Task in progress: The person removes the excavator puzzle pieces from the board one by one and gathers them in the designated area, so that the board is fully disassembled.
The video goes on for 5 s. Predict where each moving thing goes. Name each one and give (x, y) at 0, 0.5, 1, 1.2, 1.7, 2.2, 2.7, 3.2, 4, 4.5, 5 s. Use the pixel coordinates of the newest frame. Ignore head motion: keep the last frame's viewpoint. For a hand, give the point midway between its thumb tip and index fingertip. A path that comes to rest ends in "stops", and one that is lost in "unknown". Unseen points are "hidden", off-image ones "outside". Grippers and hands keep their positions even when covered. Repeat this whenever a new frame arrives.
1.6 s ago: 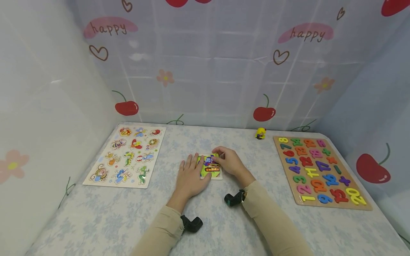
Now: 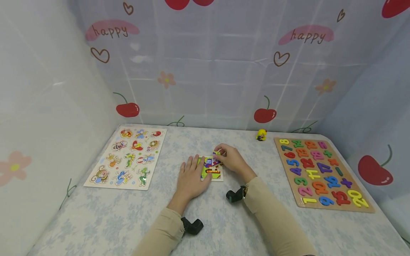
green and purple corner jigsaw piece: (217, 153) (218, 152) (226, 149) (233, 149) (249, 148) (255, 148) (255, 150) stops
right hand: (215, 154) (216, 152) (224, 150) (231, 149) (247, 148) (254, 148) (254, 150) (253, 150) (254, 152) (243, 151) (222, 160)

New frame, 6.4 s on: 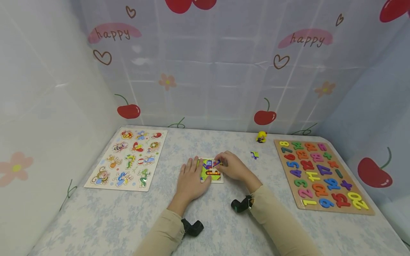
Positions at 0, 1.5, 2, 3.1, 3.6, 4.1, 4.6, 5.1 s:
purple and red edge jigsaw piece: (217, 164) (237, 163) (255, 165) stops
right hand: (217, 164) (237, 164) (254, 166) (256, 165) (257, 166) (259, 167) (259, 167) (255, 163)

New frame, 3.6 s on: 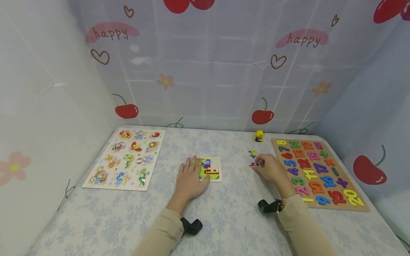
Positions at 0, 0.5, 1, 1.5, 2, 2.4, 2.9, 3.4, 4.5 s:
right hand: (255, 165) (256, 165) (257, 165) (253, 162) (239, 164) (224, 169) (217, 174) (216, 175) (218, 172)

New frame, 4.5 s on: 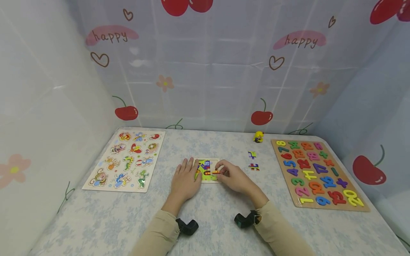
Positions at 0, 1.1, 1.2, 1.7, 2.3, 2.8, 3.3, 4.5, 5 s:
green and orange corner jigsaw piece: (217, 174) (255, 180) (257, 181) stops
right hand: (218, 173) (256, 177) (257, 177) (259, 179) (259, 179) (259, 180) (258, 180) (213, 163) (210, 164)

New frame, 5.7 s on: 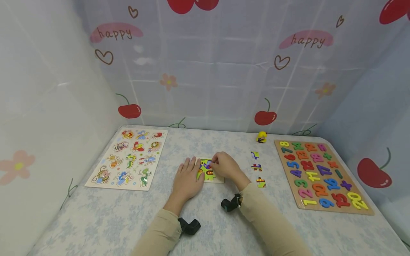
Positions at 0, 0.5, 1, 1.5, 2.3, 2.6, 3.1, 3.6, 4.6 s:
green jigsaw piece with cab window: (209, 162) (209, 162) (209, 162) (209, 162) (209, 162) (209, 162) (210, 161) (213, 157) (240, 150)
right hand: (213, 164) (212, 164) (212, 164) (210, 161) (212, 164) (212, 163) (210, 160) (216, 156) (243, 150)

